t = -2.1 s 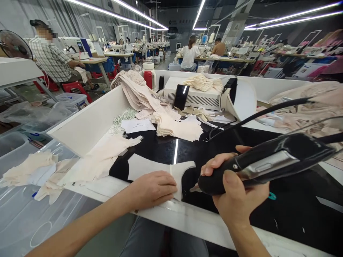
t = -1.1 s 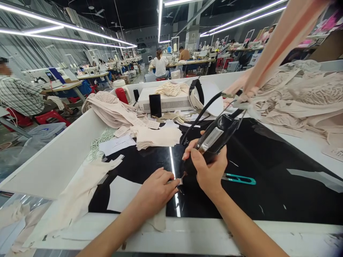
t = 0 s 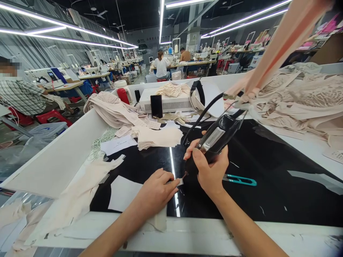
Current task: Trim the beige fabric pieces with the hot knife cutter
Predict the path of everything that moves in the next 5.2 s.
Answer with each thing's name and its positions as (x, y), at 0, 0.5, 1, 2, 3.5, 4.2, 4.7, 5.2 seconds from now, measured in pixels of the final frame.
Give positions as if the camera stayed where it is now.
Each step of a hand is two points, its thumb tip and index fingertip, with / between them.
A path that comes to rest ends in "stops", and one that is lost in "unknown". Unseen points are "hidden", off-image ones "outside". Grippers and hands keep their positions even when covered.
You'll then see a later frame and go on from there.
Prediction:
black hot knife cutter: (213, 140) (212, 141) (213, 145) (223, 152) (220, 149) (215, 155) (217, 155) (226, 163)
left hand: (176, 187)/(180, 182) (175, 187)/(180, 182) (175, 187)/(180, 182) (168, 191)/(174, 192) (167, 191)/(175, 191) (167, 192)/(175, 192) (165, 192)/(173, 190) (158, 198)/(168, 198)
right hand: (189, 147)/(202, 144) (188, 148)/(201, 145) (189, 151)/(204, 145) (195, 157)/(210, 145) (194, 153)/(207, 140) (188, 158)/(201, 144) (191, 158)/(205, 145) (192, 166)/(211, 153)

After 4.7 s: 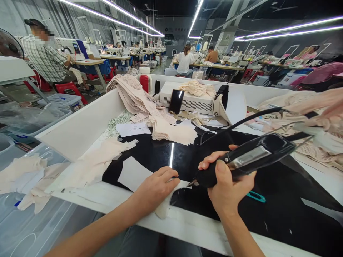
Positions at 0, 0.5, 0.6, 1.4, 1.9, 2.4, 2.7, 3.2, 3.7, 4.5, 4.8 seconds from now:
black hot knife cutter: (246, 161) (255, 170) (257, 172) (259, 180) (240, 161) (228, 156) (230, 159) (235, 171) (223, 162) (218, 155) (229, 173)
beige fabric piece: (149, 179) (150, 179) (150, 178) (152, 181) (154, 182) (155, 181) (154, 182) (155, 184) (154, 183) (154, 182) (154, 179)
left hand: (171, 182)/(178, 183) (161, 186)/(172, 188) (161, 186)/(171, 189) (182, 216)/(179, 189) (186, 218)/(180, 189) (186, 219)/(181, 189) (182, 218)/(180, 191) (177, 218)/(174, 196) (176, 221)/(175, 196) (169, 205)/(172, 191) (149, 189)/(164, 185)
right hand: (215, 157)/(232, 148) (215, 164)/(237, 157) (216, 165)/(238, 158) (214, 171)/(236, 163) (207, 158)/(227, 150) (199, 153)/(215, 145) (198, 156)/(216, 149) (199, 166)/(217, 158) (194, 160)/(212, 151) (189, 155)/(208, 144) (208, 165)/(226, 152)

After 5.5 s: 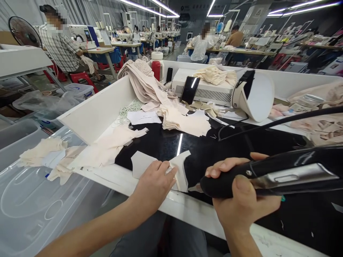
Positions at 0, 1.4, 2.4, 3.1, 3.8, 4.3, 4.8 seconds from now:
black hot knife cutter: (279, 178) (274, 179) (254, 167) (254, 158) (267, 171) (274, 168) (271, 163)
beige fabric piece: (162, 166) (161, 167) (161, 168) (161, 167) (165, 177) (165, 181) (166, 181)
left hand: (172, 176)/(174, 170) (179, 189)/(183, 187) (181, 191)/(185, 188) (181, 191)/(183, 188) (185, 198)/(185, 194) (176, 187)/(182, 186) (176, 190)/(181, 186)
right hand: (232, 169)/(253, 157) (230, 169)/(250, 158) (227, 159)/(249, 148) (220, 150)/(241, 142) (224, 164)/(245, 152) (221, 164)/(241, 152) (225, 157)/(243, 148)

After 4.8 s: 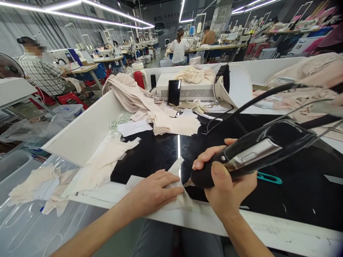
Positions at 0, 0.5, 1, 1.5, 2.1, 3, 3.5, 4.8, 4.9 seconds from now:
black hot knife cutter: (251, 155) (243, 149) (242, 153) (242, 155) (241, 156) (232, 148) (226, 144) (221, 143) (222, 142)
beige fabric piece: (166, 189) (167, 188) (174, 202) (169, 200) stops
left hand: (178, 197)/(183, 191) (177, 195)/(183, 190) (183, 204)/(183, 191) (171, 180)/(177, 179) (171, 197)/(180, 187) stops
right hand: (210, 157)/(226, 144) (204, 151)/(221, 139) (203, 158)/(220, 145) (202, 158)/(220, 144) (202, 158)/(221, 143) (198, 151)/(214, 140) (194, 146)/(210, 137) (191, 145)/(206, 137) (193, 144)/(207, 136)

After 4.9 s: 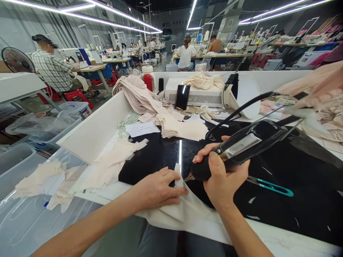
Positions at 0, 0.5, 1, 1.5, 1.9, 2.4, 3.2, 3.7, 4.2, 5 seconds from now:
black hot knife cutter: (237, 149) (282, 138) outside stops
beige fabric piece: (176, 207) (171, 201) (168, 194) (169, 200) (169, 195) (177, 189) (176, 211) (181, 218) (190, 218) (183, 218)
teal thread snips: (270, 186) (270, 186) (270, 186) (270, 186) (270, 186) (254, 178) (293, 221) (247, 221) (242, 227) (235, 233)
left hand: (180, 202)/(187, 191) (172, 177)/(181, 174) (168, 168)/(174, 174) (182, 169)/(187, 174) (177, 166)/(184, 171) (188, 180)/(194, 179) (200, 196)/(198, 195) (212, 222)/(200, 214) (210, 218)/(193, 205) (209, 217)/(193, 212)
right hand: (209, 150)/(223, 142) (219, 146)/(234, 143) (248, 171)/(244, 166) (221, 178)/(211, 175) (239, 188)/(226, 185) (256, 180)/(246, 170) (269, 206)/(266, 203) (212, 208)/(216, 218) (215, 211)/(209, 219) unknown

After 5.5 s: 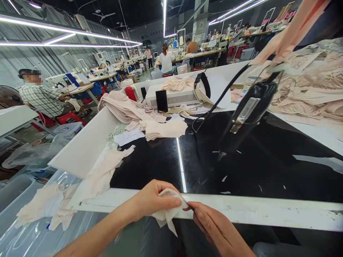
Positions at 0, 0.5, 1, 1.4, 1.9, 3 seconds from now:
left hand: (187, 204)/(181, 206) (184, 204)/(179, 205) (182, 205)/(179, 206) (181, 205)/(180, 207) (182, 207)/(179, 208) (183, 211)/(182, 214)
right hand: (197, 206)/(182, 215) (191, 204)/(180, 213) (190, 206)/(180, 214) (191, 206)/(179, 206) (189, 205)/(177, 208) (188, 207)/(178, 217)

